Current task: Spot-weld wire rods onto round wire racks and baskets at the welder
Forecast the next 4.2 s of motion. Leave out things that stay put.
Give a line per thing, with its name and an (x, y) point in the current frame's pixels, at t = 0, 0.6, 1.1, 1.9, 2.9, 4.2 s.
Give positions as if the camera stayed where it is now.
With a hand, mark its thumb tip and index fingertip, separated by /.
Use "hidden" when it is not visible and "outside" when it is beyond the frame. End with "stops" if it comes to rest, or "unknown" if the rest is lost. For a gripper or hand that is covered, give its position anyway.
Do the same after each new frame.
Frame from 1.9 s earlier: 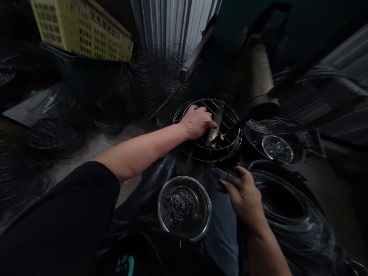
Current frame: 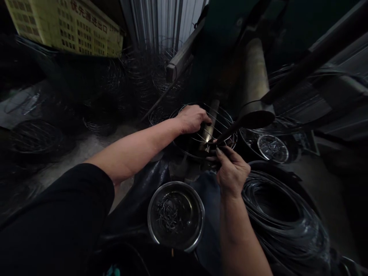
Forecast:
right hand: (217, 148)/(219, 147) (213, 156)/(211, 154) (212, 156)/(210, 154) (212, 154)/(211, 154) (213, 155)/(212, 154) (223, 202)/(225, 199)

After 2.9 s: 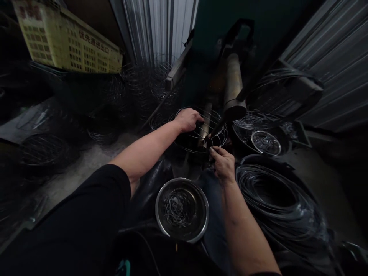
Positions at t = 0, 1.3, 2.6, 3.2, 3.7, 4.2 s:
right hand: (209, 147)/(208, 148) (223, 191)/(225, 188) (206, 148)/(208, 149) (208, 147)/(208, 147) (210, 143)/(210, 143) (201, 165)/(200, 163)

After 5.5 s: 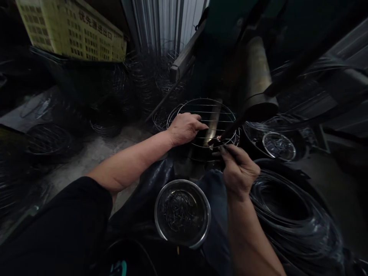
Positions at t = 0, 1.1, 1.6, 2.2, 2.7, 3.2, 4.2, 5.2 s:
round wire rack: (203, 128) (205, 126) (205, 131) (204, 133) (197, 133) (203, 131) stops
short bent wire piece: hidden hidden hidden hidden hidden (214, 154) (215, 145) hidden
left hand: (198, 129)/(206, 131) (200, 124)/(209, 125) (197, 127)/(208, 127) (196, 132)/(203, 121) (196, 137)/(199, 126) (202, 136)/(206, 124) (205, 128)/(208, 118) (206, 129)/(207, 122)
right hand: (220, 150)/(219, 148) (217, 144)/(218, 145) (216, 149)/(217, 149) (184, 197)/(179, 193) (184, 212)/(179, 212) (216, 158)/(215, 154) (217, 145)/(218, 145) (211, 167)/(211, 164)

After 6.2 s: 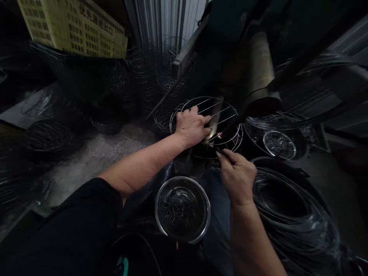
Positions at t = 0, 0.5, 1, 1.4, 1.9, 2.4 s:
short bent wire piece: (216, 150) (211, 143) stops
right hand: (219, 154)/(216, 152) (213, 144)/(213, 143) (215, 144)/(217, 144) (216, 148)/(217, 146) (218, 146)/(218, 147) (215, 147)/(215, 146)

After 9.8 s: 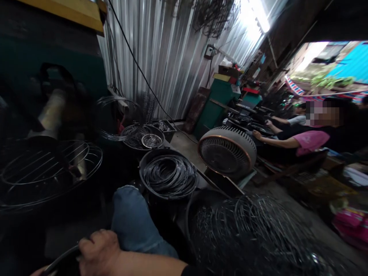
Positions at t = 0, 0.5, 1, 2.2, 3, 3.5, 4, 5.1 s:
round wire rack: (51, 170) (51, 170) (51, 170) (65, 177) (42, 192) (51, 184) (58, 178) (62, 174)
steel bowl of short wire pieces: (64, 265) (68, 264) outside outside stops
short bent wire piece: hidden hidden hidden (109, 240) (60, 199) (60, 201) (75, 188) (76, 180)
right hand: (75, 266)/(83, 252) (82, 261)/(85, 249) outside (109, 239)/(113, 238) (51, 203)/(64, 198) (49, 205)/(66, 200) (72, 190)/(82, 187) (74, 181)/(82, 179)

